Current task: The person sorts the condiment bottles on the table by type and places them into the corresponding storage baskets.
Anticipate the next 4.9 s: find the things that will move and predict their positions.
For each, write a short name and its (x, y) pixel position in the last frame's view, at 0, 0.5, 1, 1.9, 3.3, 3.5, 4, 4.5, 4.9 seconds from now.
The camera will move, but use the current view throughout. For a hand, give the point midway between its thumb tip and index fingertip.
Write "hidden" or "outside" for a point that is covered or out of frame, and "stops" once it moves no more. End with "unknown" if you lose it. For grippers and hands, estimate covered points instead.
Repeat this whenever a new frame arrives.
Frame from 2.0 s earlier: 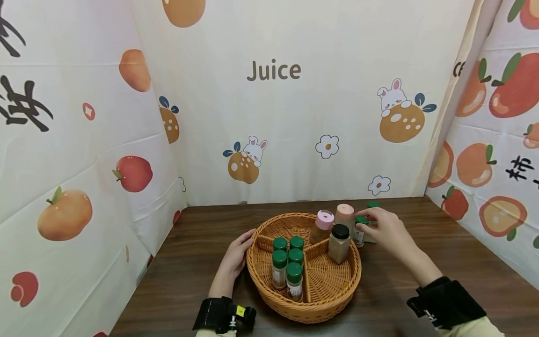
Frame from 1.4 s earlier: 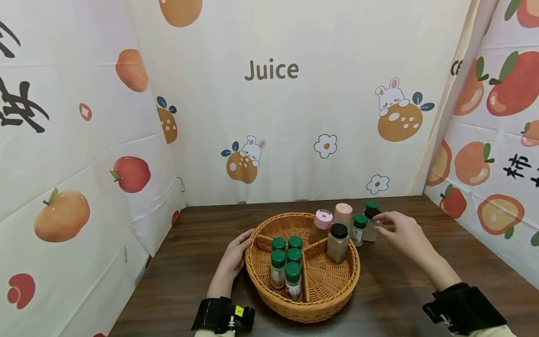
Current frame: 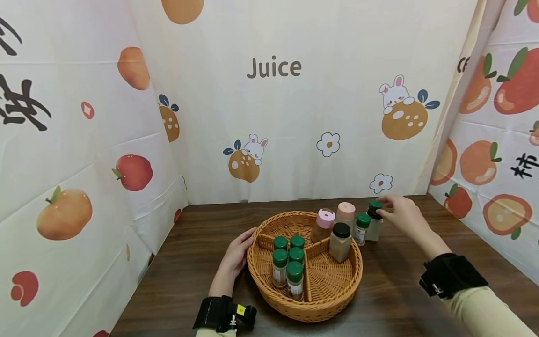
black-capped square spice jar: (374, 226) (373, 225) (374, 227) (377, 233) (384, 241) (378, 242) (360, 245) (339, 249) (332, 249)
right hand: (378, 207) (373, 213) (373, 214) (377, 220) (385, 229) (379, 230) (362, 232) (337, 238) (329, 239)

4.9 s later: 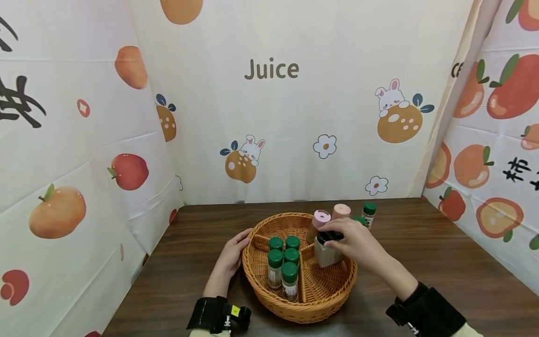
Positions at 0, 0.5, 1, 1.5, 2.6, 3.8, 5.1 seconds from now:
green-capped spice bottle: (360, 223) (360, 223) (360, 223) hidden (359, 233) (367, 224) (332, 216)
right hand: (324, 240) (321, 241) (325, 238) (337, 230) (356, 223) (366, 213) (329, 204)

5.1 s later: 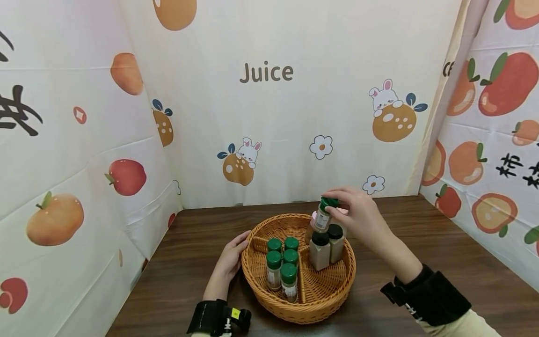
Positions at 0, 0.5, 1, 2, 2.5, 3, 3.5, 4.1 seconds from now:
green-capped spice bottle: (325, 214) (300, 228) (268, 251) (270, 271) (272, 275) stops
right hand: (325, 204) (298, 217) (260, 241) (256, 264) (259, 271) (268, 280) stops

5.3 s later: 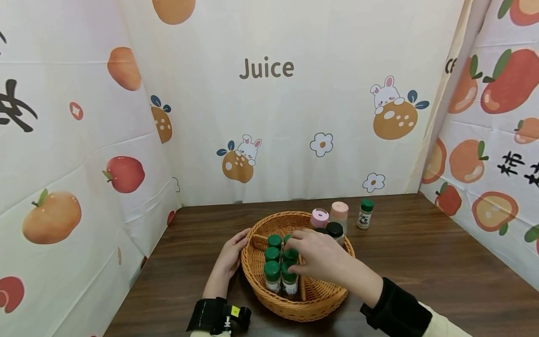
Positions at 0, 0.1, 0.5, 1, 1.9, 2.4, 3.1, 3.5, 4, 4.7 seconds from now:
right hand: (287, 265) (290, 265) (301, 259) (316, 246) (335, 230) (348, 221) (371, 210) (386, 204) (398, 202) (405, 206)

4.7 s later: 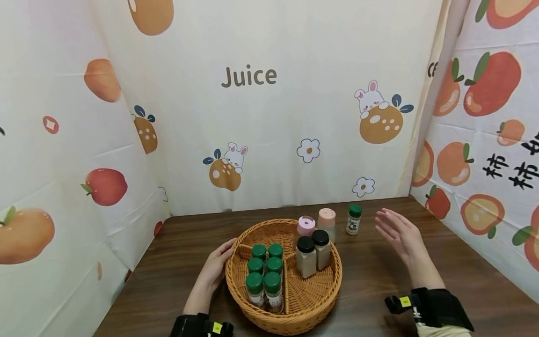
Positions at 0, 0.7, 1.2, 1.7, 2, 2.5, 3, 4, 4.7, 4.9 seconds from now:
green-capped spice bottle: (354, 220) (354, 220) (354, 220) (352, 221) (353, 223) (355, 219) (353, 213) (311, 217) (260, 218) (248, 224)
right hand: (389, 211) (367, 195) (355, 203) (354, 211) (355, 214) (354, 210) (353, 204) (312, 209) (257, 212) (245, 218)

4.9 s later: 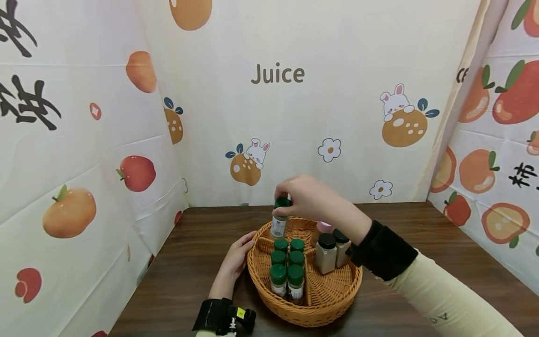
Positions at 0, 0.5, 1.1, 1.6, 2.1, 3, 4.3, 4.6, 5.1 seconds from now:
green-capped spice bottle: (280, 217) (264, 232) (267, 252) (267, 257) stops
right hand: (276, 211) (259, 225) (260, 243) (260, 251) (272, 232) (327, 207) (347, 214) (347, 213) (346, 205)

